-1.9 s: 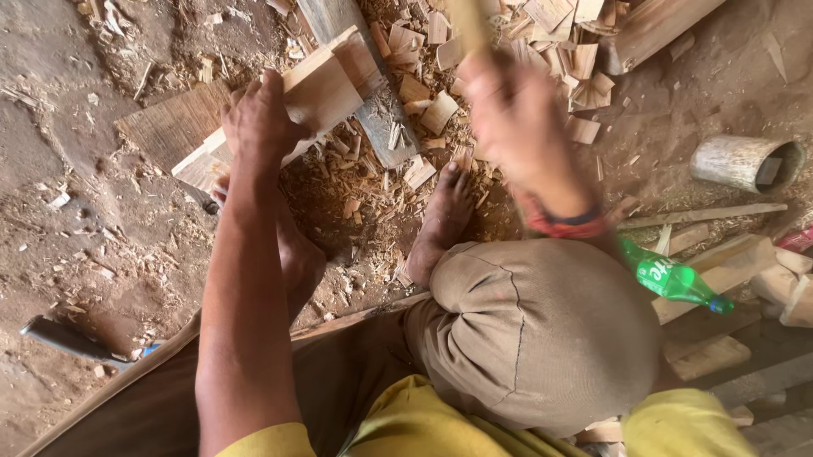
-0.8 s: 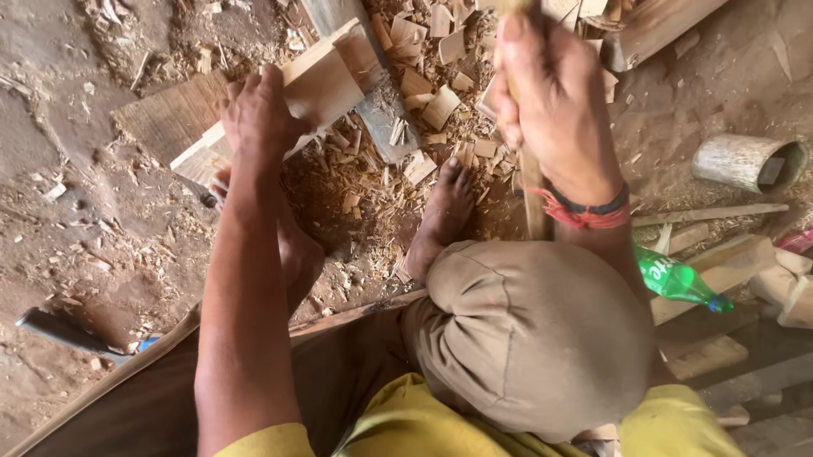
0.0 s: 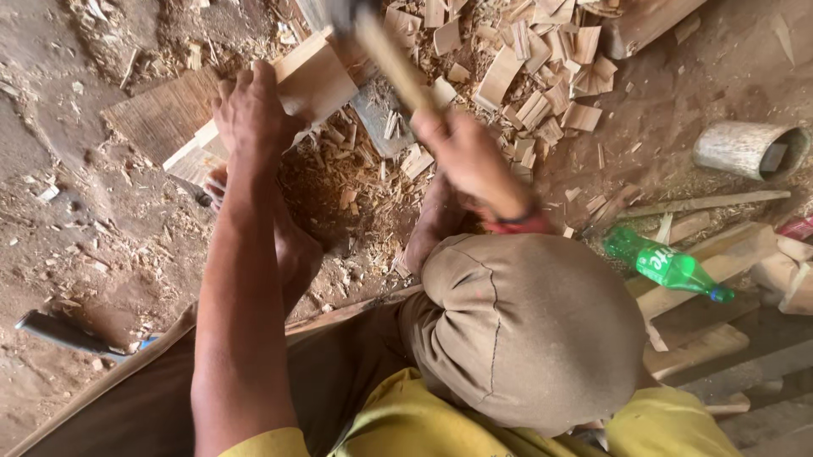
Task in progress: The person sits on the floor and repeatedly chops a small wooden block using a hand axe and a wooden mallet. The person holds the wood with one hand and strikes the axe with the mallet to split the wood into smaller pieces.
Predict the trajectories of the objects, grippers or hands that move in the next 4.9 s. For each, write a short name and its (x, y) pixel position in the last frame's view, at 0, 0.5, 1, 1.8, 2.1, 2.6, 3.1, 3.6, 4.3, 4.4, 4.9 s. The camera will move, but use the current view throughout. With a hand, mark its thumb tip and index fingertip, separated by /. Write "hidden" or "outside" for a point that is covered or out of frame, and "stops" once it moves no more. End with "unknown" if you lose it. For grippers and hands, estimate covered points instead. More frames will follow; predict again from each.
hand axe with wooden handle: (394, 63) (487, 18) (506, 14) (402, 56) (444, 52) (426, 66) (407, 115) (409, 56) (396, 89) (413, 94) (393, 77)
right hand: (423, 115)/(424, 134) (499, 60)/(486, 95) (512, 48)/(495, 76) (425, 103)/(425, 127) (468, 107)/(462, 130) (444, 122)/(437, 134) (426, 149)/(420, 161) (434, 103)/(431, 132) (420, 136)/(418, 149) (426, 131)/(425, 153) (419, 107)/(406, 123)

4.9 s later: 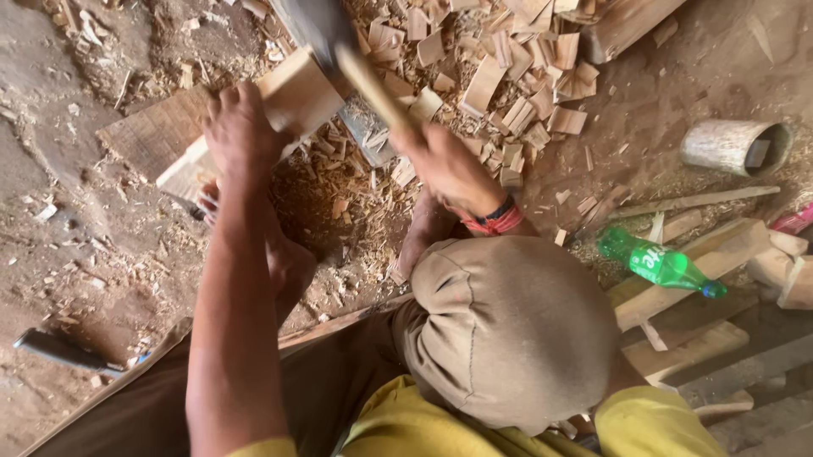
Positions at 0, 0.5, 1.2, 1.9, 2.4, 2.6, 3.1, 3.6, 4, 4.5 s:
notched pale wooden block: (262, 117) (262, 123) (238, 97) (249, 110) (267, 131) (267, 135) (268, 129) stops
hand axe with wooden handle: (373, 91) (423, 138) (426, 145) (426, 151) (432, 140) (432, 141) (430, 103) (423, 60) (412, 99) (409, 91)
left hand: (297, 131)/(249, 92) (308, 151)/(252, 72) (249, 114)/(242, 87) (306, 145)/(262, 42) (303, 143)/(277, 107) (299, 129)/(286, 109) (305, 146)/(281, 104) (314, 150)/(286, 101) stops
right hand: (400, 119)/(389, 135) (440, 174)/(443, 191) (446, 184)/(449, 184) (445, 185)/(450, 192) (449, 181)/(445, 187) (446, 180)/(443, 188) (451, 155)/(451, 169) (448, 118)/(449, 138) (429, 144)/(434, 157) (436, 139)/(441, 149)

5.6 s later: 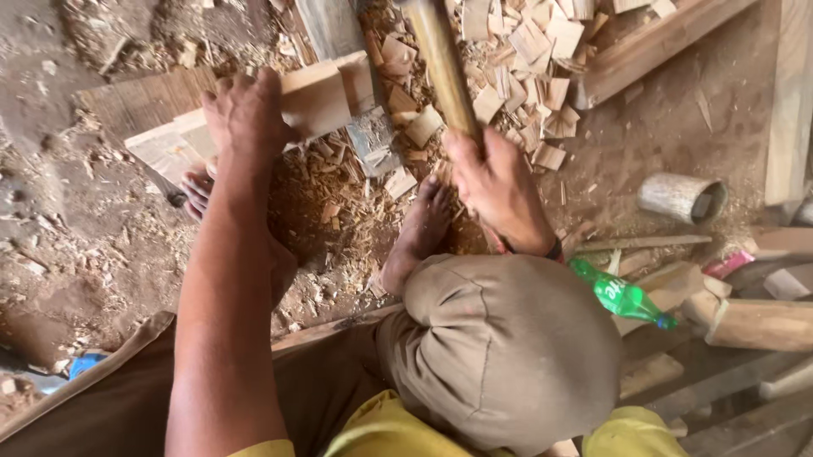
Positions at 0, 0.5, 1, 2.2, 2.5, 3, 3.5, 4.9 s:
notched pale wooden block: (254, 117) (250, 127) (251, 107) (246, 107) (253, 107) (252, 102) (247, 102) (256, 100)
hand axe with wooden handle: (447, 71) (405, 147) (412, 148) (402, 109) (486, 47) (464, 62) (423, 89) (482, 66)
left hand: (297, 143)/(270, 92) (288, 142)/(266, 97) (285, 135)/(246, 83) (281, 128)/(242, 77) (277, 132)/(243, 84) (273, 132)/(242, 83) (277, 132)/(237, 83) (284, 130)/(246, 82)
right hand: (459, 144)/(450, 156) (423, 183)/(423, 197) (423, 192)/(425, 201) (416, 138)/(409, 150) (488, 73)/(472, 95) (472, 98)/(460, 120) (443, 138)/(435, 153) (483, 97)/(474, 119)

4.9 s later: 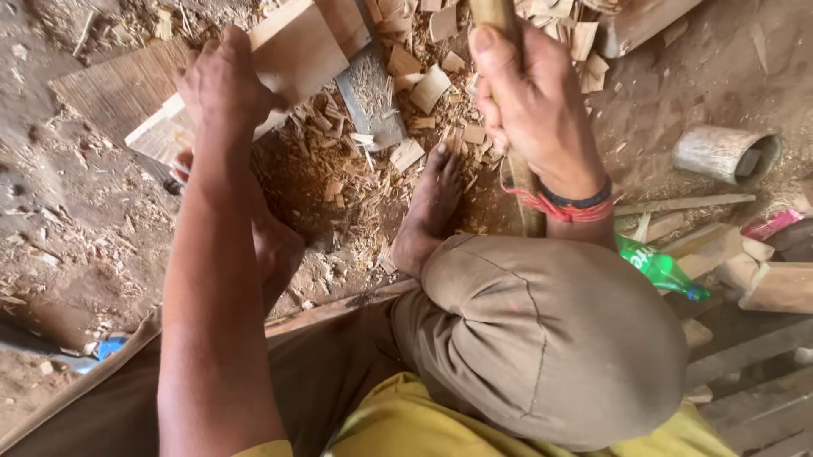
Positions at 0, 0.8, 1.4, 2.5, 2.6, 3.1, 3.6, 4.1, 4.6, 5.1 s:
notched pale wooden block: (252, 74) (247, 72) (240, 70) (236, 62) (230, 64) (248, 49) (146, 89) outside hidden hidden
hand axe with wooden handle: (493, 15) (399, 59) (400, 37) outside outside (402, 97) (385, 105) (381, 68) (376, 79) (407, 89)
left hand: (284, 105)/(240, 54) (287, 102)/(238, 48) (286, 105)/(236, 48) (279, 83)/(233, 40) (274, 72)/(236, 36) (319, 89)/(288, 4) (280, 27)/outside outside unknown
right hand: (494, 52)/(485, 79) (418, 95)/(420, 118) (417, 86)/(422, 106) (452, 17)/(451, 62) (419, 69)/(421, 50) (415, 133)/(413, 140) (407, 142)/(420, 155) (431, 108)/(406, 100) (397, 134)/(402, 135) (442, 192)/(476, 130)

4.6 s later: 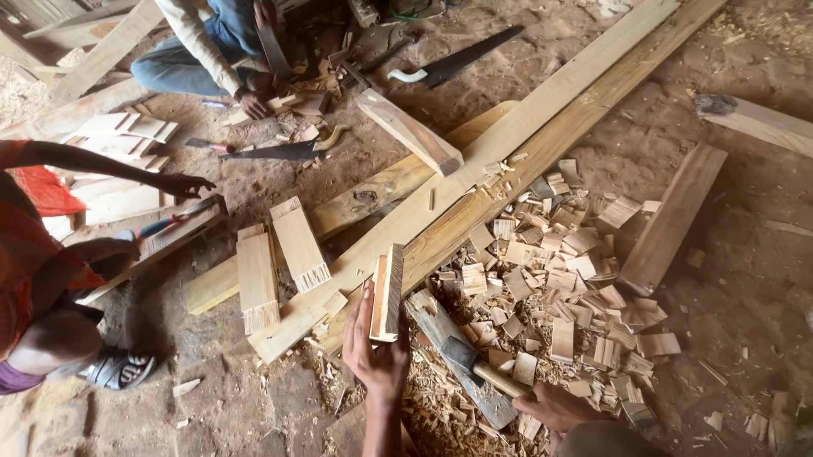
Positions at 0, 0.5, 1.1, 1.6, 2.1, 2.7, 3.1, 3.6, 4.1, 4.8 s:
notched pale wooden block: (386, 294) (372, 302) (365, 300) (356, 324) (354, 373) (404, 359) (411, 385) (411, 395) (416, 412) (392, 385)
hand axe with wooden handle: (495, 378) (494, 372) (492, 378) (491, 388) (496, 387) (515, 395) (540, 411) (526, 366) (489, 359) (484, 366)
left hand: (395, 306)/(365, 294) (386, 305)/(352, 307) (373, 316)/(345, 301) (354, 342)/(346, 321) (350, 386)/(355, 348) (407, 366)/(409, 347) (439, 380)/(414, 353) (438, 405)/(414, 372) (444, 406)/(416, 380) (422, 386)/(393, 359)
right hand: (524, 411)/(533, 412) (557, 438)/(547, 381) (528, 422)/(511, 404) (515, 412)/(524, 421) (519, 412)/(532, 426) (539, 418)/(557, 429) (561, 436)/(569, 446) (559, 398)/(558, 410) (512, 378)/(520, 393) (510, 386)/(524, 398)

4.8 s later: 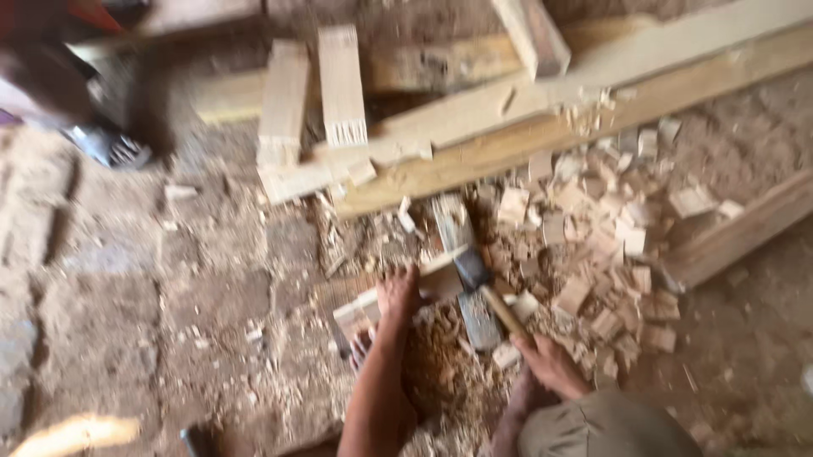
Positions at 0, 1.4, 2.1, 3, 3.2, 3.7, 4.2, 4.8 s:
notched pale wooden block: (406, 292) (408, 289) (416, 317) (423, 317) (423, 317) (426, 318) (426, 319) (423, 325)
hand axe with wooden handle: (502, 312) (509, 324) (527, 332) (541, 274) (520, 312) (522, 292) (551, 269) (543, 274)
left hand: (435, 305)/(416, 269) (434, 297)/(415, 265) (443, 336)/(427, 295) (450, 334)/(429, 300) (451, 337)/(430, 299) (451, 335)/(430, 302) (453, 339)/(431, 304) (451, 342)/(426, 308)
right hand: (520, 341)/(527, 356) (509, 340)/(512, 360) (546, 361)/(544, 387) (555, 319)/(553, 338) (534, 340)/(533, 360) (541, 330)/(541, 339) (565, 319)/(561, 335) (562, 326)/(561, 347)

